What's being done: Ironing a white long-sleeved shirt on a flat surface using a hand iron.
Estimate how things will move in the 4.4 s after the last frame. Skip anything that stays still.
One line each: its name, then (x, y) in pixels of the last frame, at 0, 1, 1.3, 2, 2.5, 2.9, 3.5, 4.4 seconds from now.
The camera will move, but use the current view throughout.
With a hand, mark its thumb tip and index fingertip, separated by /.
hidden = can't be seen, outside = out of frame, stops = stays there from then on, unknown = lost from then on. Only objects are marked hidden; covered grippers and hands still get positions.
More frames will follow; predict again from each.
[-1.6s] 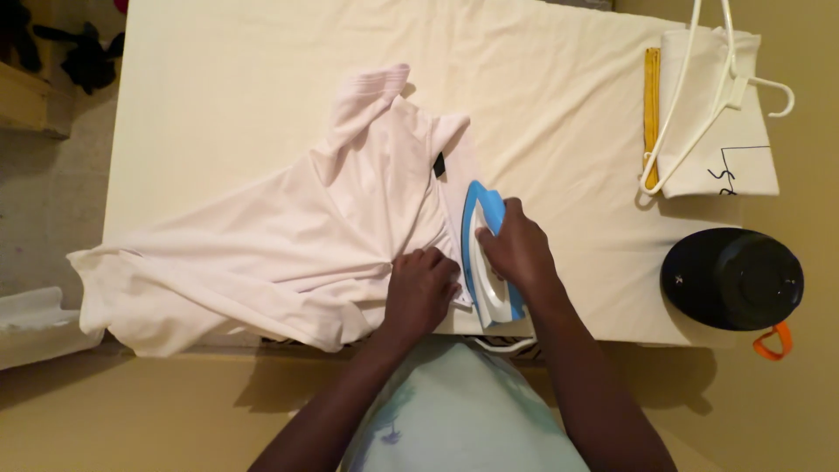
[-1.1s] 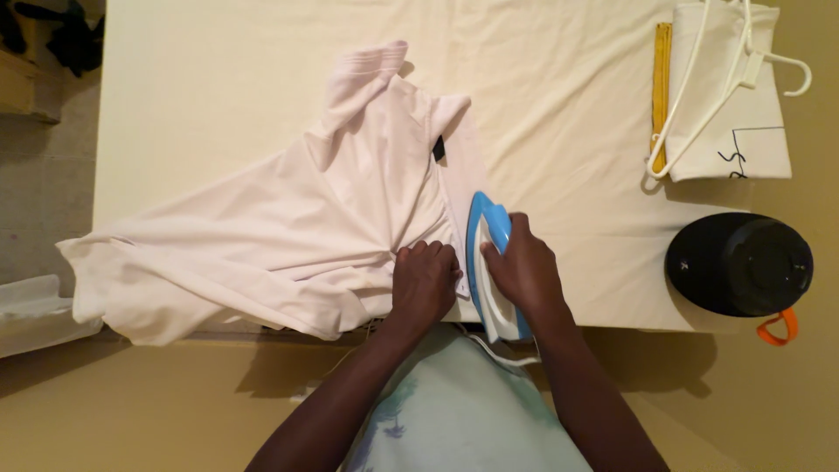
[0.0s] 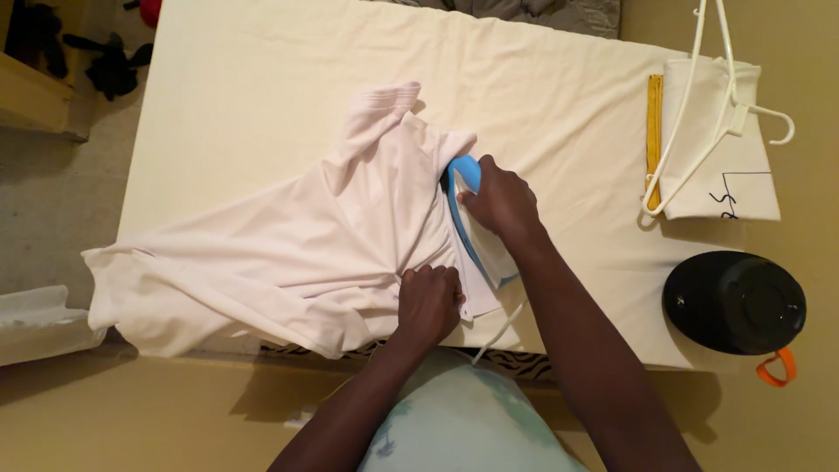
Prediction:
blue and white iron: (480, 223) (484, 214) (509, 294) (651, 291) (671, 315) stops
white shirt: (312, 252) (314, 256) (319, 260) (346, 264) (346, 264) (340, 263) (335, 268) (374, 298)
left hand: (460, 295)/(454, 295) (461, 299)/(454, 298) (463, 301)/(454, 299) (430, 283)/(426, 265) (438, 229)/(406, 189) (433, 202)/(414, 167) (433, 186)/(428, 177) (468, 170)/(453, 155)
right hand: (460, 199)/(484, 175) (464, 187)/(491, 168) (486, 268)/(511, 247) (603, 278)/(653, 254) (581, 342)/(605, 341) (490, 282)/(505, 268) (470, 249)/(477, 242) (491, 337)/(482, 339)

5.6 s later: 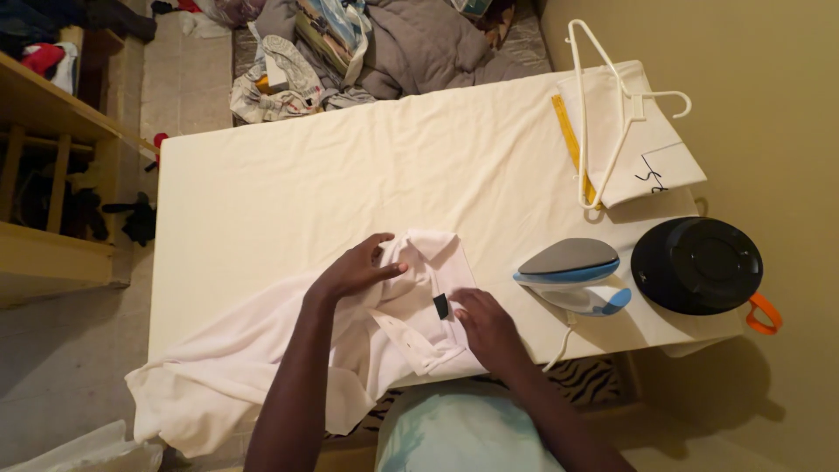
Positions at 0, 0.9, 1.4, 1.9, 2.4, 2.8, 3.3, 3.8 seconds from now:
white shirt: (334, 341) (323, 343) (324, 346) (316, 323) (315, 322) (322, 316) (320, 301) (318, 298)
left hand: (404, 267)/(390, 239) (288, 292)/(292, 295) (329, 290)/(327, 284) (331, 245)/(325, 216) (418, 259)/(420, 252) (425, 218)/(421, 214) (411, 257)/(404, 227) (405, 249)/(407, 226)
right hand: (459, 313)/(456, 298) (435, 324)/(445, 279) (434, 324)/(446, 280) (437, 317)/(451, 270) (448, 340)/(451, 308) (450, 345)/(451, 312) (464, 333)/(459, 317) (581, 355)/(585, 364)

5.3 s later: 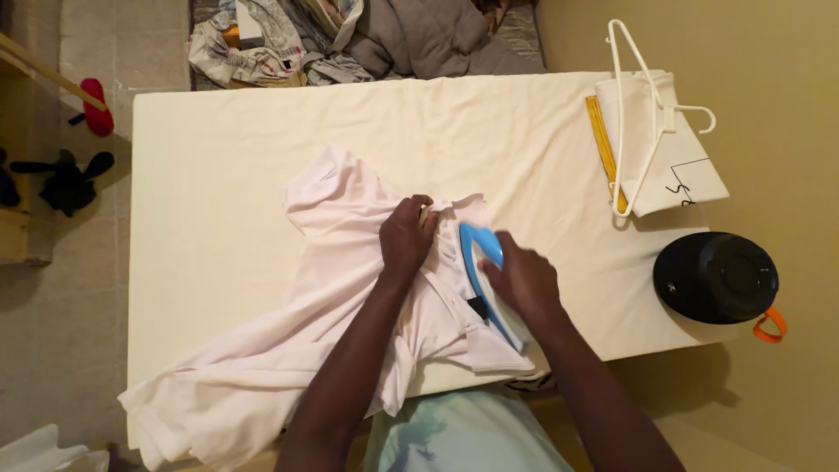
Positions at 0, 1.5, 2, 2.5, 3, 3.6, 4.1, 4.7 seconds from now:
blue and white iron: (492, 285) (479, 258) (487, 277) (479, 256) (486, 271) (483, 263) (482, 258) (497, 295)
left hand: (436, 214)/(427, 203) (431, 196)/(424, 197) (433, 194)/(427, 197) stops
right hand: (479, 264)/(496, 240) (463, 236)/(480, 214) (472, 258)/(492, 236) (465, 236)/(485, 217) (473, 255)/(489, 233) (469, 243)/(487, 221) (468, 238)/(488, 220) (482, 277)/(497, 251)

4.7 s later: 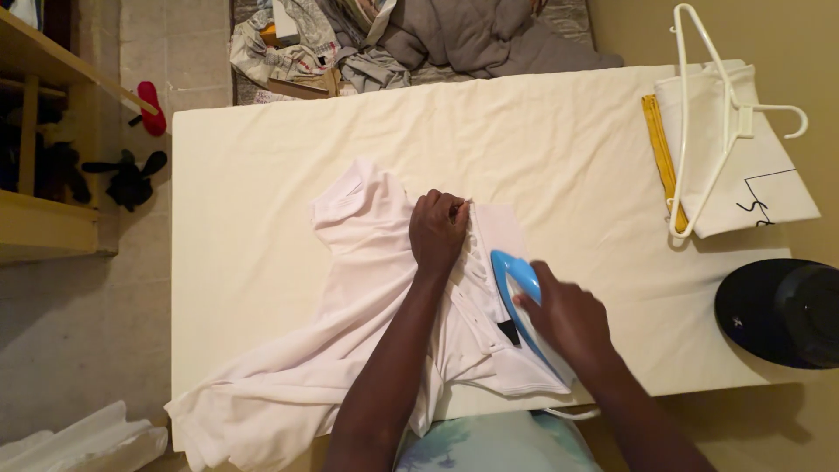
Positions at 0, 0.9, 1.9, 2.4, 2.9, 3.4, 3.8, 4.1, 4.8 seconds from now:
blue and white iron: (528, 315) (530, 319) (530, 326) (507, 237) (535, 328) (506, 248) (530, 324) (515, 270) (530, 309)
right hand: (512, 297)/(530, 269) (515, 302)/(535, 276) (515, 308)/(536, 284) (487, 214)/(514, 197) (518, 307)/(540, 285) (487, 226)/(511, 205) (514, 308)/(535, 283) (497, 248)/(524, 233) (518, 283)/(541, 268)

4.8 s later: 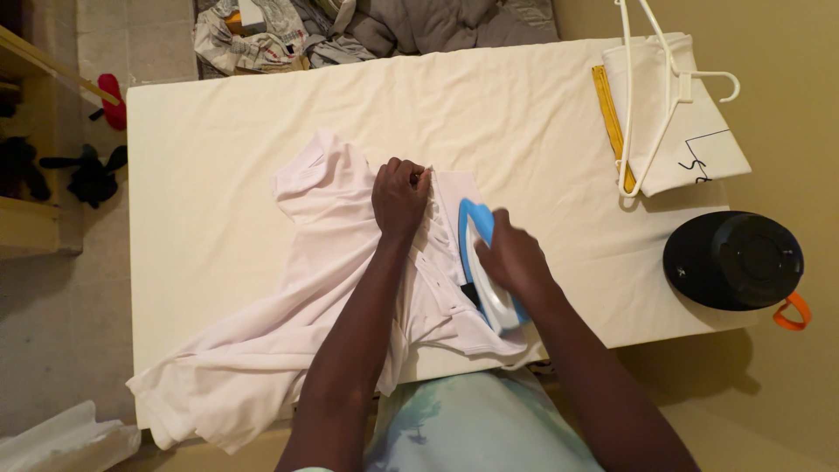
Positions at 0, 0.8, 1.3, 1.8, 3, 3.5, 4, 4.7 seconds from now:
blue and white iron: (489, 266) (502, 259) (483, 260) (484, 268) (472, 231) (475, 240) (462, 201) (459, 199)
left hand: (429, 173)/(419, 177) (469, 306)/(471, 289) (465, 303)/(468, 298) (454, 249)/(453, 231) (422, 187)/(425, 165) stops
right hand: (477, 241)/(499, 227) (490, 234)/(512, 217) (471, 236)/(491, 221) (472, 249)/(491, 226) (456, 216)/(476, 192) (458, 224)/(479, 202) (444, 182)/(468, 162) (443, 181)/(467, 162)

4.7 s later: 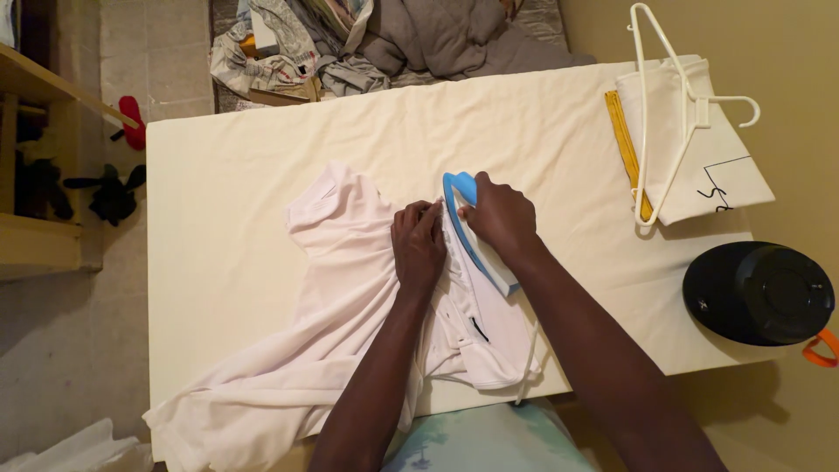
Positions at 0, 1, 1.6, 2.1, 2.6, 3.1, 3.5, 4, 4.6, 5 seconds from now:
blue and white iron: (476, 232) (514, 277) (481, 246) (482, 247) (493, 282) (476, 230) (499, 299) (483, 250) (492, 277) (480, 239)
right hand: (459, 213)/(484, 194) (496, 255)/(522, 239) (463, 225)/(487, 206) (464, 228)/(488, 208) (478, 265)/(499, 245) (458, 210)/(484, 190) (483, 282)/(507, 263) (464, 229)/(490, 209) (475, 257)/(499, 240) (461, 214)/(486, 195)

